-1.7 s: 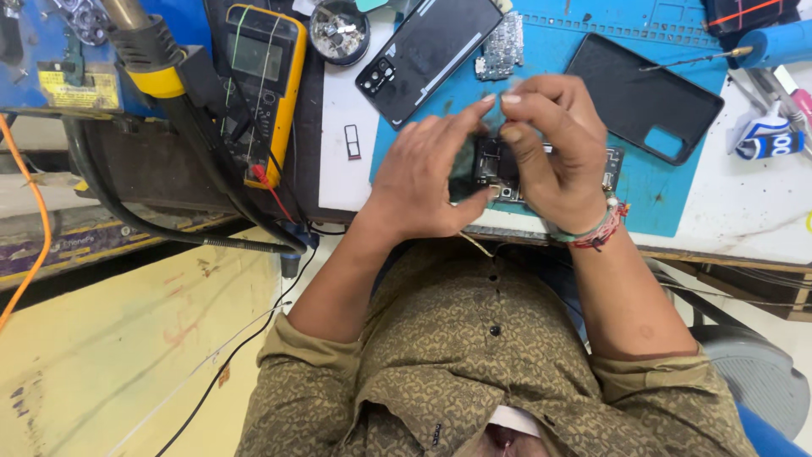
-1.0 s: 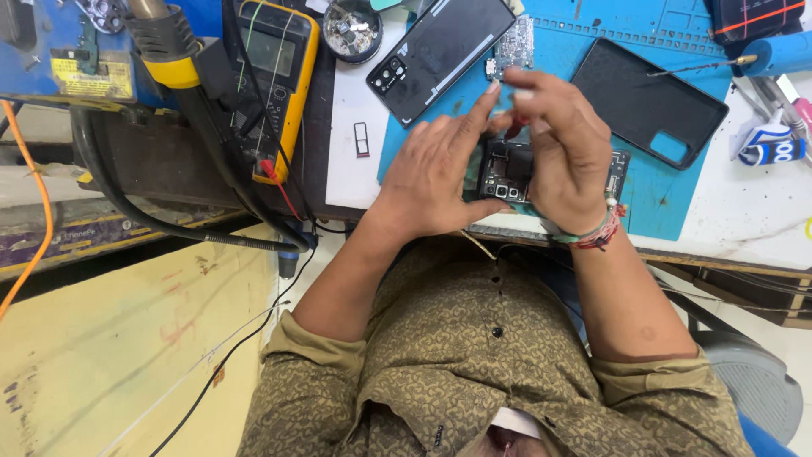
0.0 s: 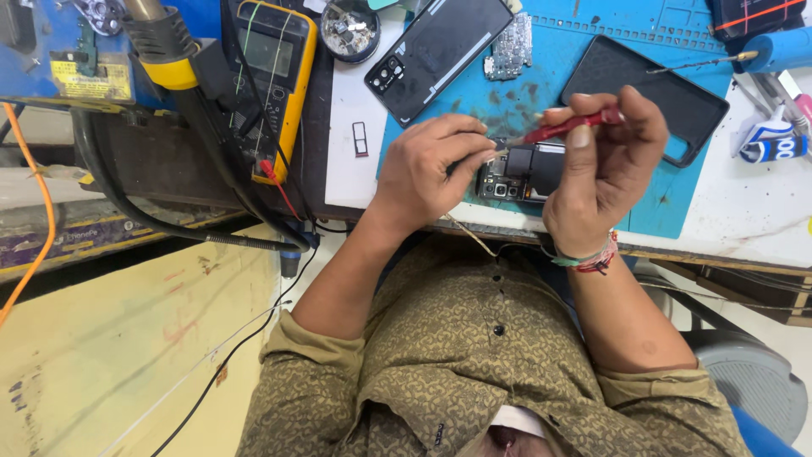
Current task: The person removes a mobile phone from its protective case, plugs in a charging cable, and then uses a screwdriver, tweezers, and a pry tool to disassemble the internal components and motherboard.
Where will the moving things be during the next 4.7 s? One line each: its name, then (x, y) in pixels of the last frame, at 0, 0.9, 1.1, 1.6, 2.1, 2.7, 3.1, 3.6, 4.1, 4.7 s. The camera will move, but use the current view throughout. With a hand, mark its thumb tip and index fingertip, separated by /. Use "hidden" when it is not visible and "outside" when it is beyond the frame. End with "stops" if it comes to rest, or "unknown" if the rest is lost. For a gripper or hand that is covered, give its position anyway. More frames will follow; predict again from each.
red precision screwdriver: (565, 126) (552, 141) (556, 145) (560, 140) (527, 152) (583, 156) (571, 178) (567, 181) (566, 181) (544, 183)
left hand: (492, 153)/(489, 143) (475, 128)/(477, 98) (466, 141)/(477, 92) (480, 132)/(480, 114) (446, 121)/(442, 86) (476, 134)/(482, 111) (460, 126)/(449, 76) (456, 127)/(454, 85) (451, 120)/(443, 78) (452, 121)/(444, 80)
right hand: (581, 131)/(620, 100) (562, 149)/(589, 124) (566, 154)/(597, 127) (573, 145)/(610, 120) (540, 158)/(558, 137) (600, 161)/(644, 140) (585, 186)/(621, 166) (580, 188)/(610, 174) (577, 189)/(605, 175) (547, 184)/(560, 172)

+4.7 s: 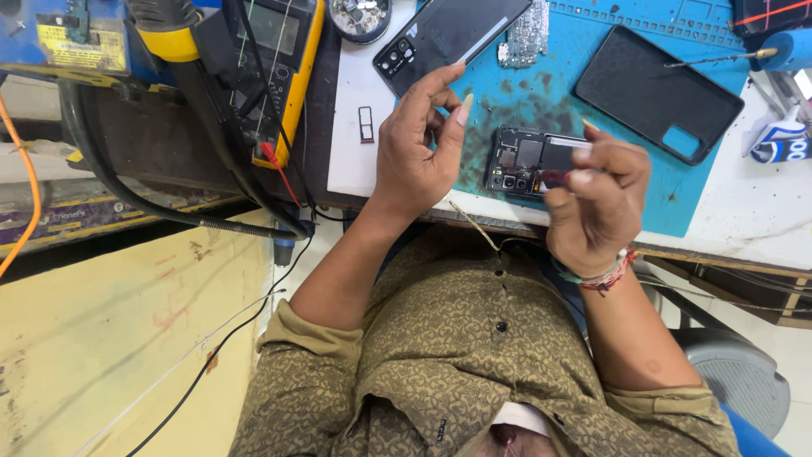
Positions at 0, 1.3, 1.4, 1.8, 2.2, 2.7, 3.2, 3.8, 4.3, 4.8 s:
red precision screwdriver: (558, 179) (568, 167) (570, 165) (580, 157) (611, 171) (582, 191) (550, 194) (552, 194) (553, 191) (564, 192)
left hand: (464, 111)/(458, 66) (485, 133)/(494, 111) (490, 150)/(503, 129) (500, 180)/(509, 154) (492, 130)/(498, 108) (491, 127)/(486, 69) (399, 220)/(354, 143) (521, 226)/(506, 129) (526, 205)/(505, 108) (526, 206)/(506, 109)
right hand: (560, 180)/(576, 167) (585, 169)/(590, 150) (584, 170)/(591, 149) (596, 163)/(626, 135) (631, 179)/(686, 157) (594, 198)/(632, 183) (550, 198)/(564, 195) (559, 203)/(567, 191) (569, 199)/(575, 188) (567, 196)/(575, 182)

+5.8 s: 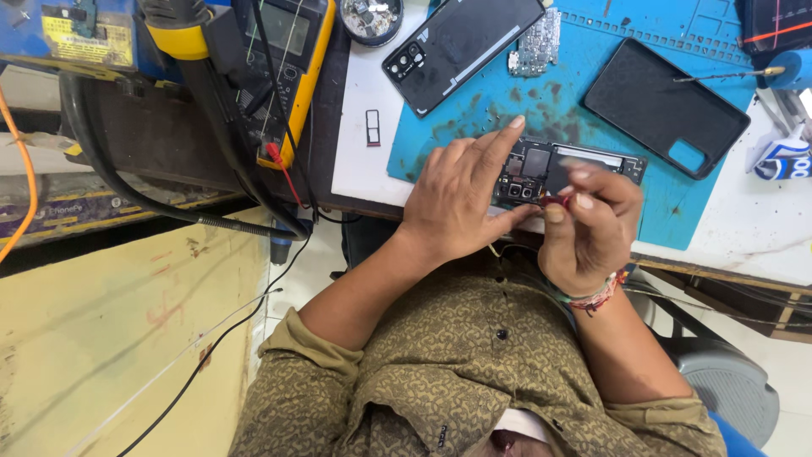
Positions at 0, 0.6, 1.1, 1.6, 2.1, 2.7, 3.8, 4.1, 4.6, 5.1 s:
red precision screwdriver: (558, 201) (598, 184) (552, 189) hidden hidden hidden (521, 191) (565, 170) (612, 171) (608, 163)
left hand: (531, 216)/(513, 118) (505, 186)/(512, 168) (480, 181)/(483, 133) (502, 212)/(499, 131) (506, 210)/(495, 124) (502, 209)/(496, 125) (508, 210)/(497, 124) (509, 205)/(505, 158) (527, 215)/(522, 104) (532, 216)/(525, 107)
right hand: (566, 205)/(580, 190) (611, 189)/(670, 174) (551, 197)/(595, 178) (504, 208)/(517, 198) (506, 203)/(506, 193) (504, 204)/(503, 191) (525, 195)/(533, 178) (578, 175)/(622, 151) (569, 190)/(603, 155) (574, 173)/(604, 163)

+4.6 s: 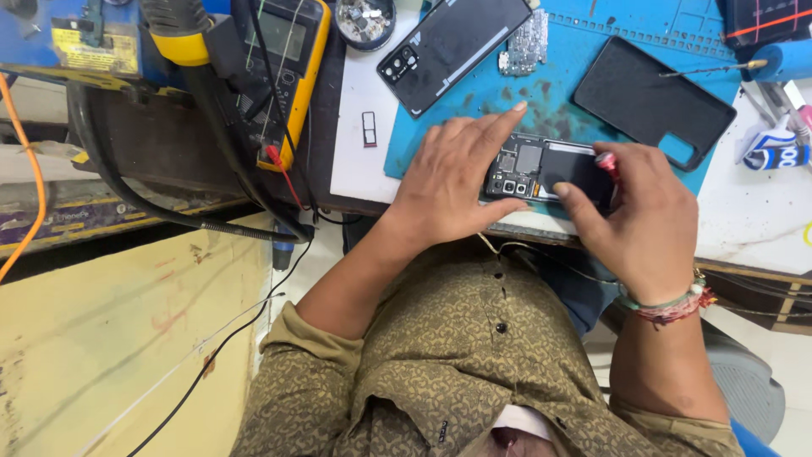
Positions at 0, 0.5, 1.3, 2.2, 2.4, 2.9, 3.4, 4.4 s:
red precision screwdriver: (608, 165) (604, 158) (630, 144) (668, 177) (688, 197) (641, 220) (570, 209) (594, 227)
opened smartphone body: (558, 171) (558, 172) (560, 176) (568, 176) (568, 176) (568, 176) (577, 172) (575, 176)
black motherboard cover with graphite sheet: (543, 163) (543, 163) (547, 164) (492, 47) (486, 52) (490, 65) stops
left hand: (525, 210)/(517, 100) (530, 211)/(520, 104) (528, 209)/(525, 103) (495, 89)/(471, 27) (480, 107)/(455, 48) (496, 173)/(494, 131) (520, 210)/(513, 153) (523, 211)/(516, 146)
right hand: (566, 185)/(599, 150) (571, 169)/(601, 158) (586, 157)/(599, 149) (642, 173)/(648, 165) (661, 180)/(668, 183) (625, 192)/(629, 192) (553, 207)/(560, 195) (560, 215)/(571, 212)

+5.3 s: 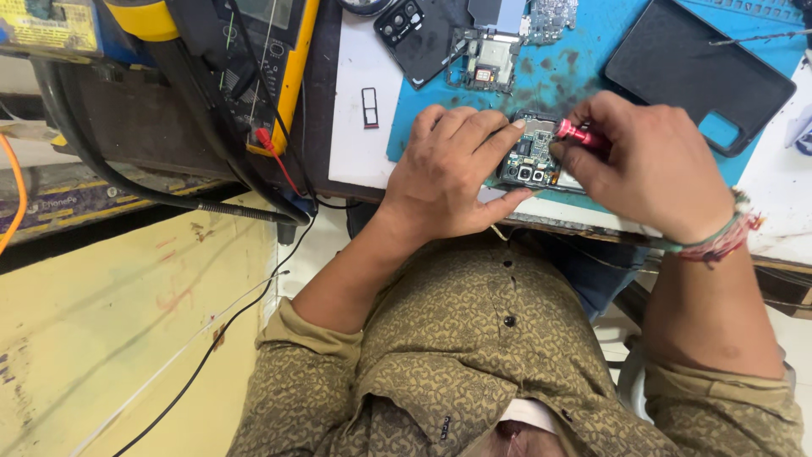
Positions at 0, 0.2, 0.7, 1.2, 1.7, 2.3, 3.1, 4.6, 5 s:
red precision screwdriver: (580, 135) (576, 132) (700, 159) (564, 152) outside (714, 233) (707, 223) (678, 231) (680, 233)
opened smartphone body: (556, 157) (552, 157) (589, 159) (495, 148) (603, 148) (571, 202) (571, 219) (566, 234) (567, 236)
left hand: (525, 195)/(515, 123) (526, 195)/(517, 123) (532, 195)/(524, 123) (435, 202)/(417, 171) (597, 129)/(634, 99) (514, 142)/(611, 171) (535, 175)/(593, 206) (570, 184)/(593, 236) (567, 186)/(593, 237)
right hand: (557, 152)/(581, 132) (559, 151)/(576, 129) (604, 176)/(631, 166) (503, 193)/(523, 137) (735, 216)/(748, 203) (619, 204)/(628, 187) (618, 203)/(622, 193) (619, 224)/(625, 218) (618, 223)/(625, 221)

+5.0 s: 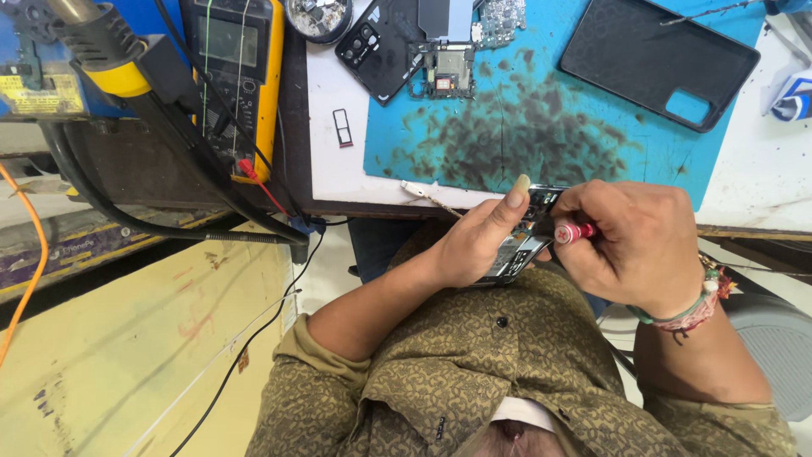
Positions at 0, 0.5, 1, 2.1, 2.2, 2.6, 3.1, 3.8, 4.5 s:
red precision screwdriver: (575, 232) (694, 222) (672, 219) (775, 50) (783, 51) (743, 73) stops
opened smartphone body: (523, 236) (520, 235) (529, 250) (522, 240) (523, 241) (525, 240) (536, 241) (513, 170) (528, 154)
left hand: (514, 188)/(554, 234) (483, 188)/(566, 198) (462, 230)/(568, 229) (506, 199)/(558, 204) (505, 202)/(559, 205) (485, 194)/(565, 201) (556, 264)/(564, 201) (542, 219)/(524, 132) (549, 197)/(535, 130)
right hand: (564, 220)/(569, 217) (630, 190)/(636, 189) (630, 197)/(627, 193) (697, 89)/(723, 56) (721, 92)/(752, 59) outside outside outside outside

